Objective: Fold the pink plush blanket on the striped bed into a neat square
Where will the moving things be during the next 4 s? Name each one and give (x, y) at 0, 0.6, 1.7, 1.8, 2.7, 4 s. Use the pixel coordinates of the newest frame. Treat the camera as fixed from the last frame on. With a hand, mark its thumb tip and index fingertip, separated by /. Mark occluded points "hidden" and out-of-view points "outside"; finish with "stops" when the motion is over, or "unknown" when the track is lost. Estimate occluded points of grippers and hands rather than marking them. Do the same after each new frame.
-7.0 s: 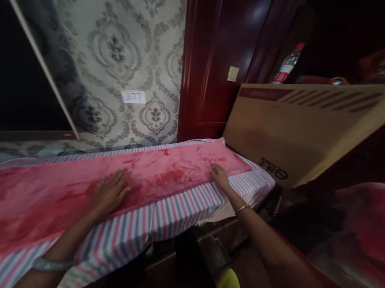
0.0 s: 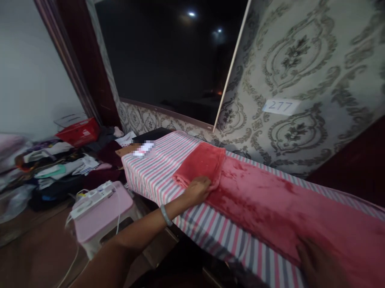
pink plush blanket: (265, 200) (278, 206) (291, 211) (291, 212) (284, 208) (240, 175)
left hand: (210, 189)/(212, 191) (204, 180)/(210, 178) (217, 202)/(228, 195) (222, 205)/(232, 198) (217, 184)/(216, 168) (218, 200)/(214, 177)
right hand: (299, 247)/(293, 238) (228, 168)/(229, 165) (238, 164)/(238, 155) (241, 165)/(241, 156) (233, 159)/(236, 152) (222, 159)/(221, 154)

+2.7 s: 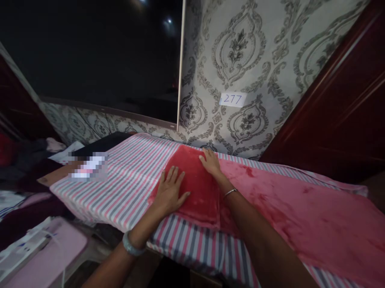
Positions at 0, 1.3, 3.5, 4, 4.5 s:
pink plush blanket: (250, 202) (209, 177) (209, 177) (238, 193) hidden
left hand: (188, 192)/(185, 174) (191, 210)/(184, 184) (218, 231)/(225, 213) (215, 217)/(218, 203) (215, 218)/(218, 205)
right hand: (201, 158)/(203, 150) (191, 159)/(189, 154) unknown

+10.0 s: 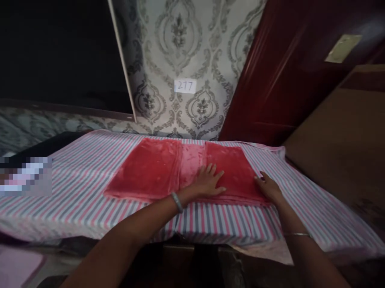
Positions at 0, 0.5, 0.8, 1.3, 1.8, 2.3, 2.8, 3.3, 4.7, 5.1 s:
left hand: (224, 190)/(221, 171) (211, 190)/(212, 181) (196, 185)/(200, 183) (197, 189)/(200, 185) (197, 189)/(200, 186) (196, 188)/(199, 185) (198, 176)/(201, 172) (212, 150)/(211, 144) (180, 161)/(176, 157) (179, 163)/(176, 161)
right hand: (252, 175)/(256, 171) (250, 177)/(252, 175) (223, 186)/(224, 173) (218, 191)/(213, 184) (208, 194)/(208, 186) (213, 187)/(211, 187) (212, 192)/(208, 190) (214, 193)/(208, 188) (211, 194)/(206, 191) (210, 194)/(206, 191)

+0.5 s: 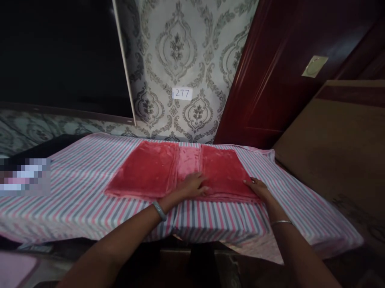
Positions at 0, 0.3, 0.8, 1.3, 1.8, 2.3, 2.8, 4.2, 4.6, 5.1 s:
left hand: (206, 188)/(207, 181) (193, 184)/(196, 183) (193, 188)/(196, 185) (193, 188)/(196, 185) (193, 187)/(196, 184) (194, 176)/(197, 173) (207, 152)/(206, 147) (177, 162)/(173, 159) (177, 164)/(174, 163) (180, 157)/(178, 154)
right hand: (242, 177)/(245, 175) (217, 185)/(219, 173) (213, 190)/(208, 184) (204, 193)/(204, 185) (208, 186)/(206, 187) (208, 191)/(204, 189) (209, 191)/(204, 187) (206, 193)/(201, 190) stops

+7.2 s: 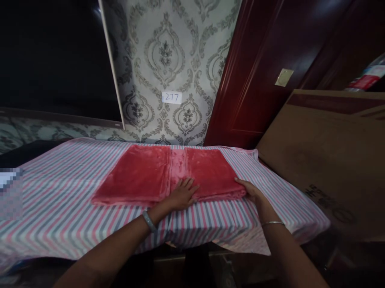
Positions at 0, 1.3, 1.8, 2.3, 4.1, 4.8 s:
pink plush blanket: (176, 174) (144, 176) (146, 174) (161, 171) (156, 185) (156, 184)
left hand: (196, 201)/(198, 188) (124, 161)/(123, 152) (123, 165)/(122, 165) unknown
right hand: (230, 179)/(233, 183) (172, 166)/(171, 165) (174, 178)/(175, 180) (190, 163)/(190, 158) unknown

